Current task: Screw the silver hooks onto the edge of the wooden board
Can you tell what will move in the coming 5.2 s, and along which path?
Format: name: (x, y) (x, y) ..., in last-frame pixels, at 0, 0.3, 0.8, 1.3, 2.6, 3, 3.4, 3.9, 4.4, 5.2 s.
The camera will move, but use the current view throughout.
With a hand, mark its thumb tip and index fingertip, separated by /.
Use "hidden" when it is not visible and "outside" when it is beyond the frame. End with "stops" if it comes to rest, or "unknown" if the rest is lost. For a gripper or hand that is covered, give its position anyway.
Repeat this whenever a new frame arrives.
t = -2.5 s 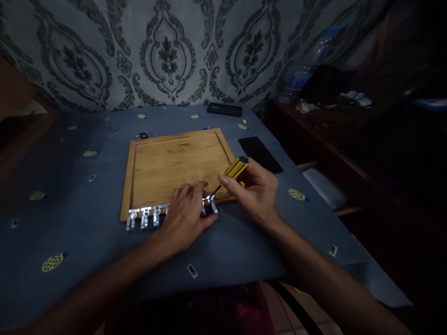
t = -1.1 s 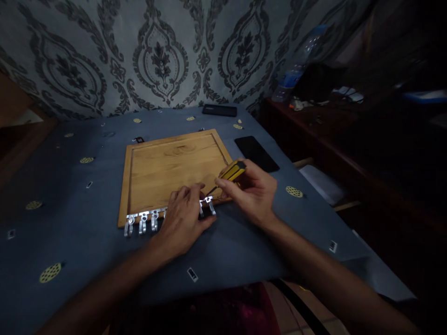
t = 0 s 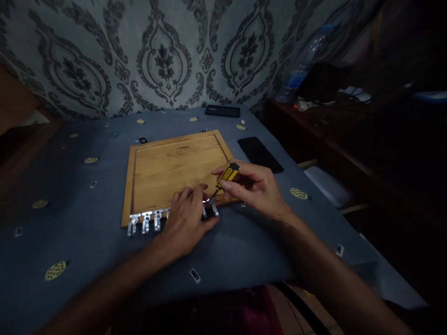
yellow and black screwdriver: (226, 178) (229, 180) (233, 173) (229, 177) (229, 179) (235, 178) (232, 178) (230, 178) (243, 171) (230, 178)
right hand: (214, 185)/(218, 182) (212, 182)/(229, 188) (218, 174)/(233, 182) (215, 176)/(233, 189) (216, 178)/(235, 191) (220, 177)/(235, 189) (217, 178)/(230, 191) (218, 186)/(227, 188) (229, 171)/(241, 183) (212, 183)/(229, 188)

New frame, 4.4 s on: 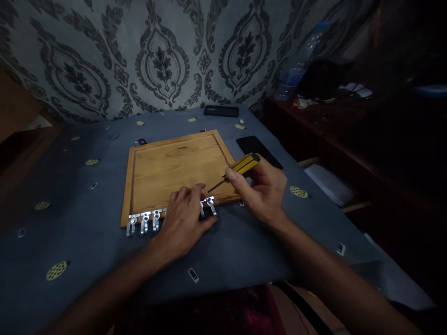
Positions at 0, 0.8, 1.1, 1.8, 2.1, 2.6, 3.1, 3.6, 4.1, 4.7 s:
yellow and black screwdriver: (237, 169) (226, 177) (221, 178) (231, 167) (230, 169) (226, 172) (237, 166) (215, 166) (208, 167) (208, 167)
left hand: (209, 214)/(208, 188) (209, 214)/(207, 188) (209, 215)/(207, 190) (210, 215)/(207, 189) (210, 215)/(207, 189) (210, 215)/(207, 189) (210, 215)/(207, 189) (210, 215)/(208, 190) (210, 215)/(208, 188) (191, 196)/(197, 202)
right hand: (224, 170)/(237, 182) (208, 181)/(224, 187) (208, 187)/(211, 185) (216, 169)/(228, 176) (215, 172)/(228, 182) (210, 176)/(227, 186) (220, 164)/(232, 172) (210, 160)/(217, 171) (216, 202)/(207, 202) (216, 205)/(208, 205)

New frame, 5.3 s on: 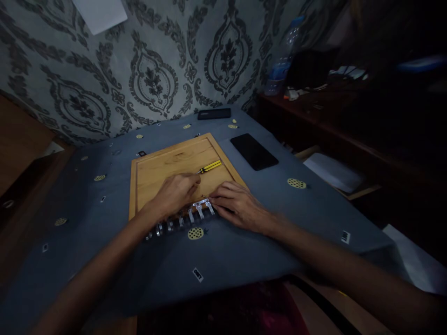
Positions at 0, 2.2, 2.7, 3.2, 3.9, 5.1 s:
left hand: (194, 187)/(198, 191) (212, 215)/(207, 193) (213, 215)/(207, 193) (213, 216)/(206, 193) (214, 216)/(207, 192) (212, 214)/(205, 188)
right hand: (213, 205)/(208, 207) (207, 195)/(206, 200) (207, 198)/(208, 202) (209, 195)/(209, 199) (206, 200)/(209, 202) (211, 205)/(202, 202)

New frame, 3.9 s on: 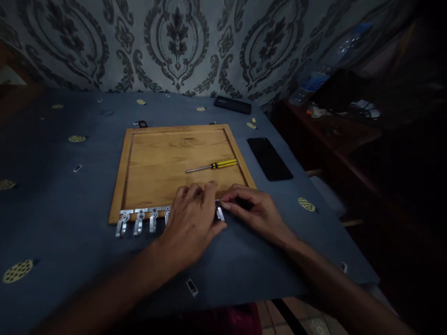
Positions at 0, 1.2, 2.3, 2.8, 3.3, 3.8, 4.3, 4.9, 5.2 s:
yellow and black screwdriver: (217, 165) (217, 165) (218, 167) (305, 164) (270, 182) (259, 185) (253, 188) (241, 194) (239, 199)
right hand: (220, 202)/(221, 205) (221, 208)/(212, 203) (227, 170)/(221, 168) (346, 137)/(314, 148) (288, 173)/(271, 174) (272, 177)/(259, 177) (252, 185)/(249, 175) (242, 198)/(238, 180) (230, 203)/(230, 191)

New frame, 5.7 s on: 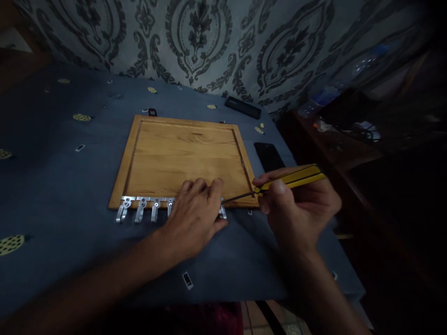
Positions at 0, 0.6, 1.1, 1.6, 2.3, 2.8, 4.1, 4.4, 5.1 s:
yellow and black screwdriver: (274, 185) (262, 188) (252, 190) (249, 187) (266, 183) (260, 186) (269, 183) (267, 182) (259, 192)
right hand: (269, 178)/(268, 182) (250, 182)/(255, 186) (236, 194)/(246, 190) (232, 191)/(241, 188) (266, 180)/(259, 172) (253, 183)/(250, 178) (265, 176)/(264, 180) (262, 175)/(261, 180) (260, 192)/(251, 181)

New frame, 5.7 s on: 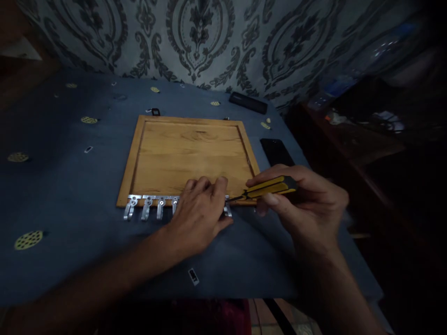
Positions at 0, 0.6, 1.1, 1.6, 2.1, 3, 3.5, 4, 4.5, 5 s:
yellow and black screwdriver: (258, 191) (273, 183) (262, 188) (273, 189) (267, 185) (257, 191) (268, 190) (266, 188) (259, 187) (279, 188)
right hand: (254, 193)/(257, 187) (277, 177)/(281, 180) (260, 189)/(257, 174) (273, 184)/(278, 185) (264, 178)/(274, 181) (251, 196)/(252, 183) (265, 189)/(280, 188) (263, 184)/(274, 187) (259, 188)/(255, 174) (279, 182)/(285, 171)

